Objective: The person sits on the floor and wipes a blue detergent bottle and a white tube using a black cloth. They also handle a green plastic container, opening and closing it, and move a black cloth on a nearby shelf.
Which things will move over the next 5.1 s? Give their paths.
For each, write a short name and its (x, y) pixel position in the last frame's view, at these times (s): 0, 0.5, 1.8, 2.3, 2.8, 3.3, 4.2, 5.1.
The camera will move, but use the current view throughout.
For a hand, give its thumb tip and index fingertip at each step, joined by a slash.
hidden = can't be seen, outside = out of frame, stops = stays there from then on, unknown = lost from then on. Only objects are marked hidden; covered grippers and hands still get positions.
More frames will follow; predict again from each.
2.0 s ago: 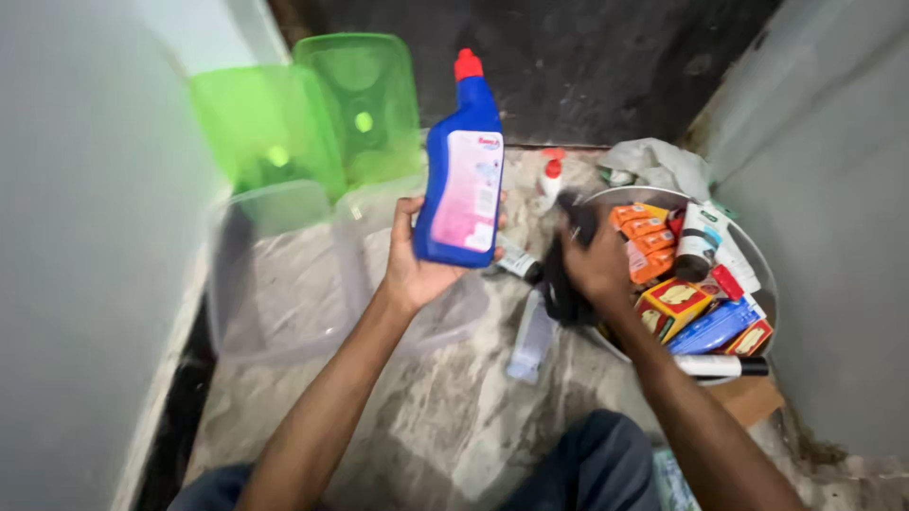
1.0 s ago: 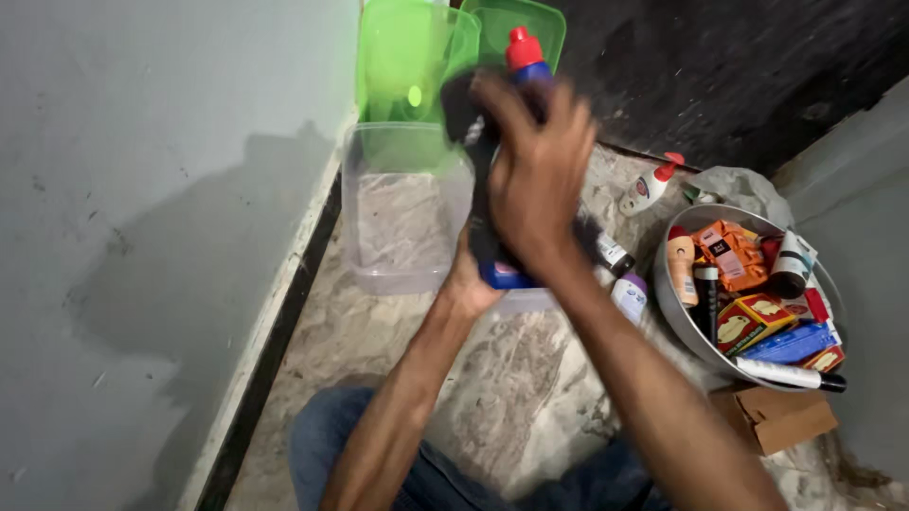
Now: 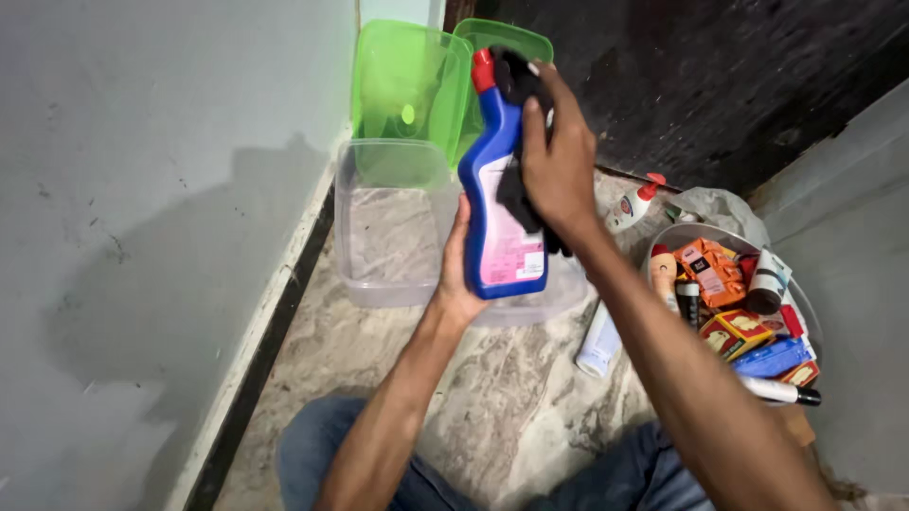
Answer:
blue detergent bottle with red cap: (501, 192) (505, 183) (502, 218) (489, 200) (496, 187) (503, 197) (522, 211) (503, 208)
black cloth with white flamingo print: (523, 149) (512, 181) (502, 153) (515, 217) (549, 274) (617, 160) (523, 166) (484, 215)
left hand: (461, 195)/(514, 187) (478, 194)/(515, 183) (471, 192)/(507, 189) (486, 191)/(492, 178) (456, 181)/(519, 175) (474, 189)/(521, 189) (479, 199)/(537, 196) (458, 197)/(505, 182)
right hand: (528, 112)/(539, 64) (509, 217)/(518, 160) (489, 186)/(494, 130) (514, 262)/(511, 208) (561, 268)/(570, 208) (650, 116)/(631, 105) (504, 119)/(510, 64) (460, 156)/(469, 90)

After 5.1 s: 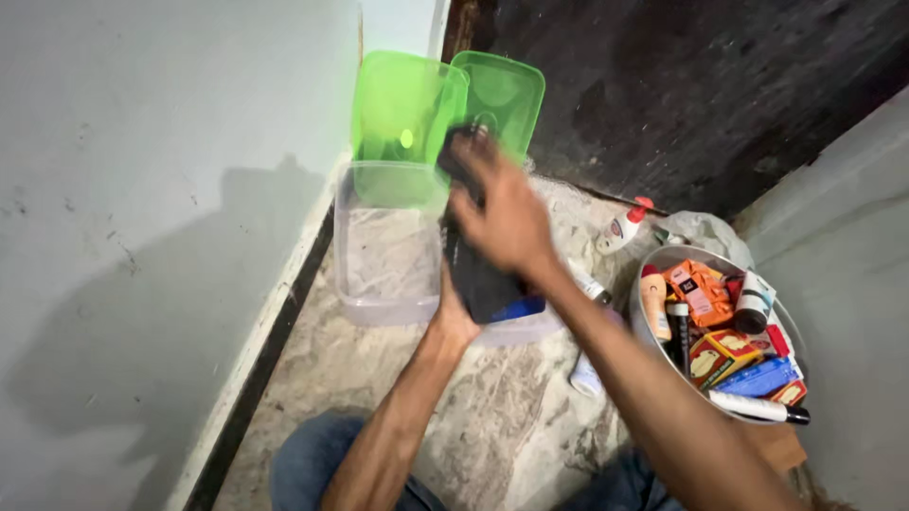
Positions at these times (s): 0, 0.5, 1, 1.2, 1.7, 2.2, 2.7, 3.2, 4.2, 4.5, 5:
blue detergent bottle with red cap: (497, 241) (512, 192) (500, 225) (525, 219) (495, 206) (529, 234) (487, 189) (500, 192) (499, 221) (494, 221) (504, 215)
black cloth with white flamingo print: (479, 248) (537, 268) (507, 251) (512, 253) (504, 269) (517, 222) (505, 257) (509, 258) (625, 285) (482, 293) (542, 245)
left hand: (455, 231)/(499, 216) (482, 197)/(531, 192) (470, 219)/(525, 219) (500, 227)/(540, 219) (457, 209)/(523, 217) (491, 200)/(546, 198) (444, 190)/(515, 186) (464, 197)/(527, 170) (436, 204)/(493, 189) (468, 218)/(506, 203) (471, 213)/(537, 211)
right hand: (456, 194)/(463, 135) (538, 216)/(550, 175) (500, 286)/(495, 224) (501, 225)/(501, 165) (499, 305)/(488, 248) (498, 156)/(497, 113) (509, 292)/(492, 226) (510, 188)/(522, 121) (665, 267)/(677, 237) (513, 233)/(521, 190) (599, 192)/(599, 174)

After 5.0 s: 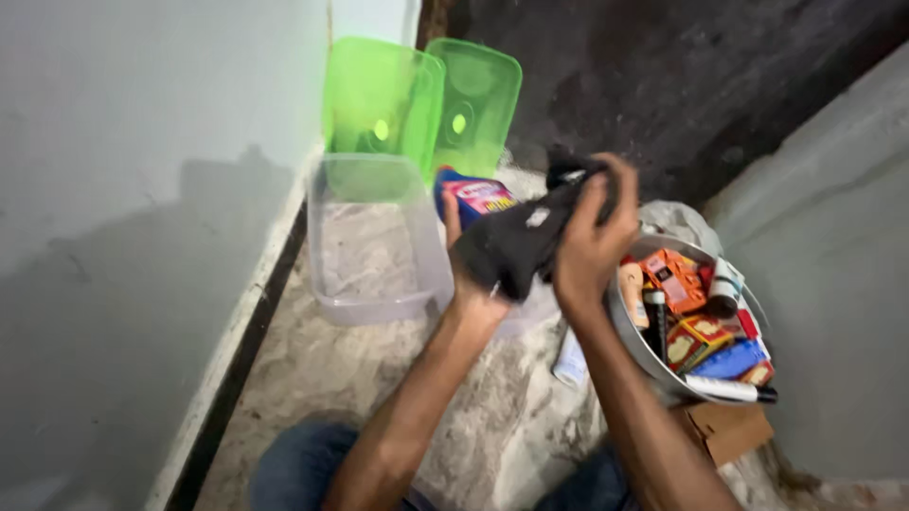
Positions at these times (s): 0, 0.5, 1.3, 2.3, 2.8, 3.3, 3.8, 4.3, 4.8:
blue detergent bottle with red cap: (483, 203) (506, 216) (544, 211) (544, 217) (525, 212) (557, 194) (542, 249) (512, 172) (477, 177)
black cloth with white flamingo print: (525, 234) (578, 217) (545, 156) (600, 237) (661, 174) (575, 225) (504, 193) (478, 272) (479, 290)
left hand: (449, 202)/(516, 199) (454, 189)/(526, 181) (531, 218)/(551, 197) (529, 208)/(523, 179) (509, 191)/(528, 190) (501, 195)/(537, 185) (523, 232)/(537, 220) (496, 233)/(512, 199) (412, 193)/(506, 208)
right hand: (585, 177)/(584, 159) (621, 145)/(603, 161) (540, 221)/(533, 166) (629, 153)/(583, 168) (759, 142)/(712, 119) (574, 219)/(613, 154) (519, 179)/(527, 93) (485, 235)/(476, 166) (505, 313)/(478, 257)

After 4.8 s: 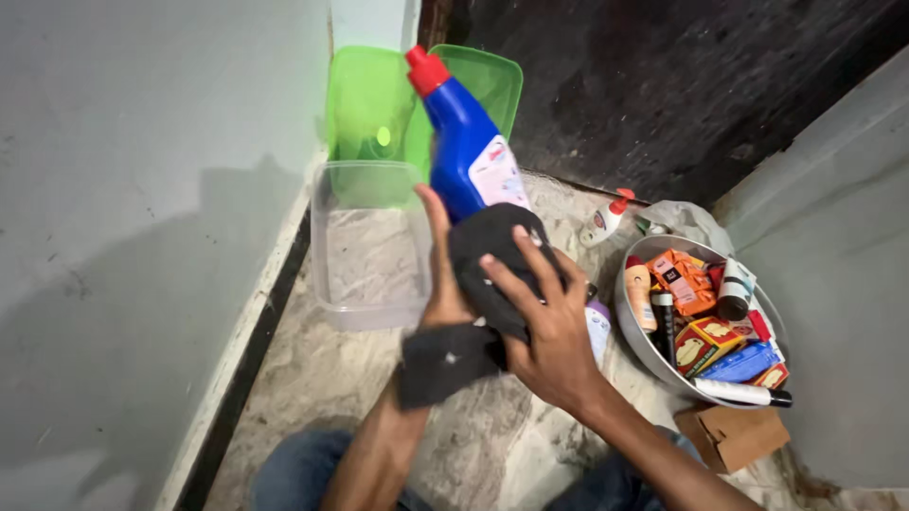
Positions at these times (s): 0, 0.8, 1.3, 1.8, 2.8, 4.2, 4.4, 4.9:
blue detergent bottle with red cap: (480, 177) (492, 175) (512, 223) (491, 178) (507, 222) (482, 138) (513, 196) (530, 128)
black cloth with white flamingo print: (483, 291) (475, 262) (439, 196) (584, 176) (447, 149) (462, 203) (539, 283) (520, 205)
left hand: (415, 195)/(510, 208) (456, 192)/(541, 188) (437, 207)/(494, 200) (436, 174)/(494, 156) (443, 189)/(524, 169) (451, 190)/(501, 175) (487, 222)/(531, 215) (506, 173)/(524, 154)
right hand: (510, 314)/(481, 258) (528, 235)/(532, 182) (448, 117)/(429, 77) (617, 90)/(609, 44) (447, 197)/(425, 130) (473, 185)/(460, 156) (482, 103)/(480, 64) (566, 143)/(521, 141)

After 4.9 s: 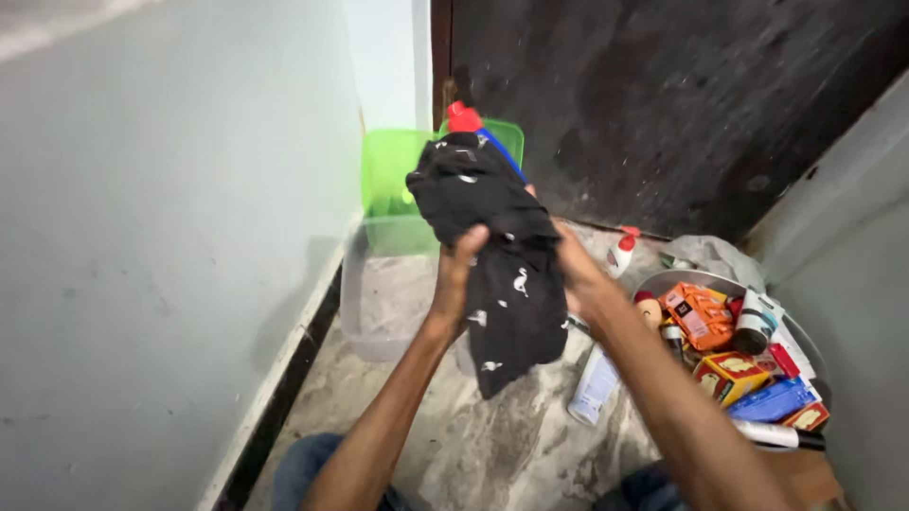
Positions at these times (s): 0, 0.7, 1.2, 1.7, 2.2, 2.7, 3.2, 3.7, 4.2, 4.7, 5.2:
blue detergent bottle with red cap: (504, 185) (644, 205) (703, 208) (663, 247) (678, 270) (761, 209) (772, 196) (771, 201) (722, 189) (654, 230) (676, 224)
black cloth with white flamingo print: (497, 248) (539, 237) (601, 272) (570, 208) (602, 190) (575, 200) (589, 210) (574, 193) (584, 264) (550, 266) (592, 276)
left hand: (475, 224)/(497, 206) (472, 156)/(481, 147) (543, 186)/(567, 202) (573, 94)/(635, 10) (637, 94)/(682, 15) (537, 70)/(532, 42) (534, 104)/(536, 74) (529, 61)/(513, 52) (513, 227)/(589, 230) (579, 267)/(600, 236) (602, 239)/(602, 195)
right hand: (531, 195)/(501, 195) (640, 190)/(618, 183) (693, 192)/(687, 183) (690, 207)/(683, 199) (758, 202)/(677, 135) (824, 114)/(727, 98) (780, 80)/(721, 107) (774, 97)/(738, 131) (729, 85)/(702, 121) (684, 127)/(683, 132) (694, 161)/(684, 145)

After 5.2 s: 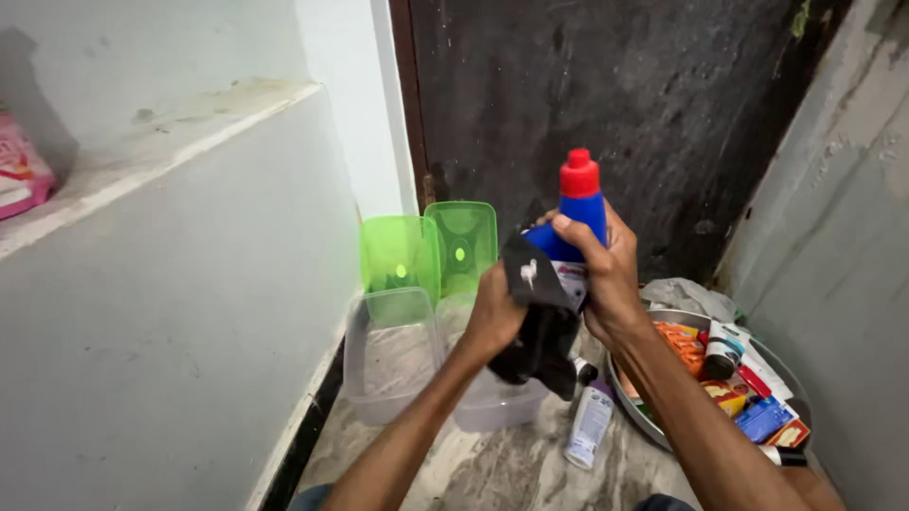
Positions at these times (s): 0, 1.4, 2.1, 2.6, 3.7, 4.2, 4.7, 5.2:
blue detergent bottle with red cap: (565, 263) (486, 222) (527, 279) (565, 188) (480, 243) (539, 199) (576, 220) (562, 296)
black cloth with white flamingo print: (537, 315) (503, 293) (475, 252) (555, 311) (420, 237) (526, 274) (503, 334) (416, 352)
left hand: (539, 285)/(534, 252) (471, 244)/(478, 233) (454, 187)/(455, 180) (551, 261)/(530, 236) (389, 185)/(420, 188) (522, 243)/(519, 232) (481, 298)/(488, 298) (394, 348)/(422, 331)
right hand: (563, 219)/(561, 210) (515, 251)/(527, 225) (533, 285)/(557, 272) (589, 242)/(568, 243) (591, 370)/(598, 354) (551, 234)/(576, 197) (579, 213)/(581, 219) (575, 297)/(560, 279)

